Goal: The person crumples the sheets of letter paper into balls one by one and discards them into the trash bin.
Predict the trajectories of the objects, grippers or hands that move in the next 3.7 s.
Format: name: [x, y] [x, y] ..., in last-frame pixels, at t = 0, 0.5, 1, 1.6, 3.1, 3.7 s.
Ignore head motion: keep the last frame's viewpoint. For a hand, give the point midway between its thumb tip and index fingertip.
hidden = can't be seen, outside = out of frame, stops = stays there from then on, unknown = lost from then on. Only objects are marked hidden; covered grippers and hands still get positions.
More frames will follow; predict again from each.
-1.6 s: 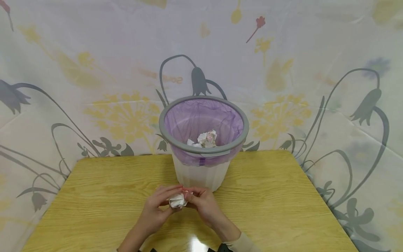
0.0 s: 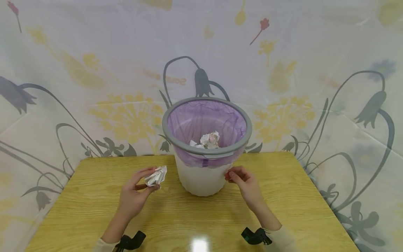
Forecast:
crumpled white paper ball: [156, 176] [147, 167] [140, 154] [140, 135] [173, 103] [189, 101]
left hand: [160, 178] [151, 169] [144, 157] [143, 137] [176, 105] [193, 103]
right hand: [230, 172] [254, 141] [251, 125] [245, 126] stops

